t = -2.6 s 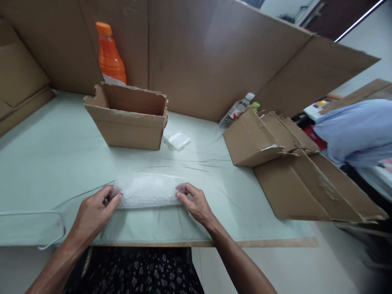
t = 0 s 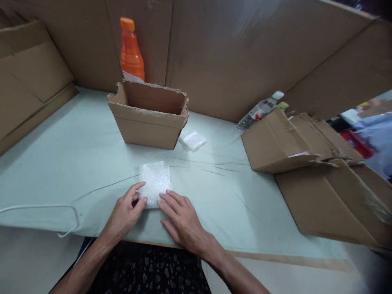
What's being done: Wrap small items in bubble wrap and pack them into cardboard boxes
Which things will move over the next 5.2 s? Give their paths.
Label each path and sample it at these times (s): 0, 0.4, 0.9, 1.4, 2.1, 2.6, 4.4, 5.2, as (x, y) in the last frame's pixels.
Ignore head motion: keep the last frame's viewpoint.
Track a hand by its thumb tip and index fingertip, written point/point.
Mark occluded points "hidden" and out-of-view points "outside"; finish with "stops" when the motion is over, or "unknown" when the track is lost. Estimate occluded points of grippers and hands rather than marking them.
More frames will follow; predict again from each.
bubble wrap sheet: (154, 185) (156, 193) (160, 196) (174, 204) (155, 102) hidden (212, 166) (212, 166)
cardboard box with red snack packets: (149, 117) (149, 117) (149, 117) (149, 117) (151, 117) (148, 117) (190, 176) (312, 206)
left hand: (146, 196)/(145, 183) (142, 212)/(146, 196) (148, 191)/(148, 178) (156, 175)/(160, 159) (132, 130)/(134, 121) (130, 128)/(133, 121) (169, 208)/(156, 183) (279, 240)/(282, 210)
right hand: (165, 217)/(156, 204) (164, 207)/(156, 201) (160, 199)/(164, 187) (176, 204)/(174, 195) (160, 102)/(159, 103) (155, 114)/(155, 116) (220, 205)/(233, 180) (282, 253)/(301, 244)

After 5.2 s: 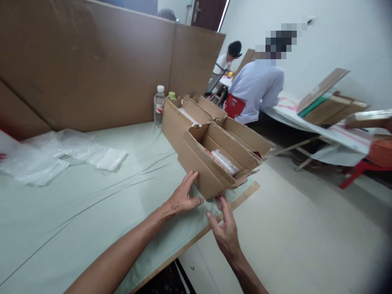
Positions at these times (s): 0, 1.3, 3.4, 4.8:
cardboard box with red snack packets: (211, 162) hidden (125, 184) (125, 184)
bubble wrap strip: (101, 155) (101, 155) (42, 183) (90, 206)
right hand: (210, 211)/(218, 194) (42, 211)/(26, 202) (55, 184)/(61, 180) (24, 222)/(20, 220)

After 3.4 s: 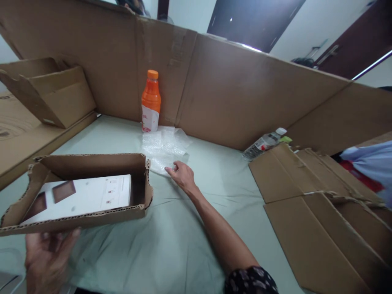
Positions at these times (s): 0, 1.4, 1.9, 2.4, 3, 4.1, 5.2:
bubble wrap strip: (162, 163) (195, 207) (195, 207) (195, 207) (195, 202) (192, 216) (190, 238)
right hand: (169, 169)/(171, 168) (180, 198)/(174, 193) unknown

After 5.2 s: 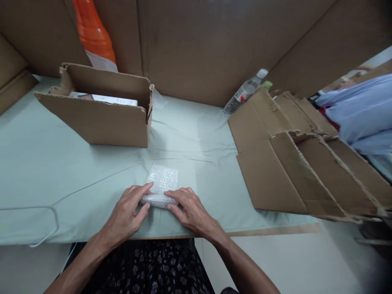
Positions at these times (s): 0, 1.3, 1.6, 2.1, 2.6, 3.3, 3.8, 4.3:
cardboard box with white carton: (103, 108) (103, 108) (98, 103) (99, 103) (107, 110) (201, 150) (230, 124) (241, 117)
bubble wrap strip: (160, 188) (165, 149) (141, 81) (141, 96) (141, 107) (141, 107) hidden hidden
left hand: (147, 199)/(154, 183) (110, 128)/(90, 92) (105, 121)/(93, 92) (111, 123)/(94, 94) (77, 128)/(53, 114) (171, 149)/(161, 137) (217, 146)/(218, 131) (209, 159)/(215, 151)
right hand: (169, 202)/(164, 192) (177, 151)/(175, 146) (147, 72)/(148, 72) (142, 110)/(141, 113) (148, 133)/(149, 116) (217, 185)/(224, 175) (225, 158)/(234, 148) (221, 163)/(218, 155)

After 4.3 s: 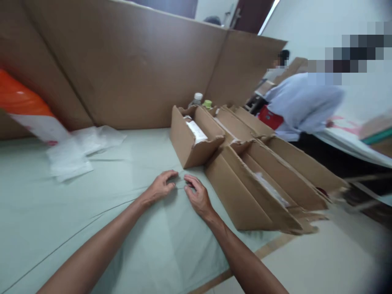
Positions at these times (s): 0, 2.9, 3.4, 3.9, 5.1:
cardboard box with red snack packets: hidden outside outside outside (63, 162)
bubble wrap strip: (69, 159) (69, 159) (141, 176) (151, 180) (151, 180)
left hand: (174, 185)/(179, 174) outside outside outside unknown
right hand: (187, 186)/(183, 178) (86, 167)/(80, 169) (160, 184)/(153, 184) (79, 212)/(81, 186) (147, 218)/(141, 215)

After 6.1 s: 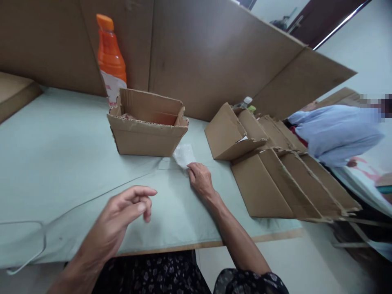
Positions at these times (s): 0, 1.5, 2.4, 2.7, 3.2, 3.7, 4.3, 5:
bubble wrap strip: (184, 156) (145, 232) (152, 190) (148, 197) (144, 203) (143, 219) (151, 225) (165, 217)
left hand: (141, 204)/(146, 196) outside (130, 234)/(140, 211) (138, 218)/(141, 205) (134, 224)/(141, 209) (132, 225)/(136, 206) (133, 226)/(148, 202) (144, 131)/(149, 131)
right hand: (190, 170)/(185, 169) (152, 186)/(146, 180) (153, 224)/(145, 220) (162, 222)/(156, 214) (159, 223)/(155, 211) (154, 221)/(148, 213) (157, 228)/(155, 214) (174, 216)/(173, 211)

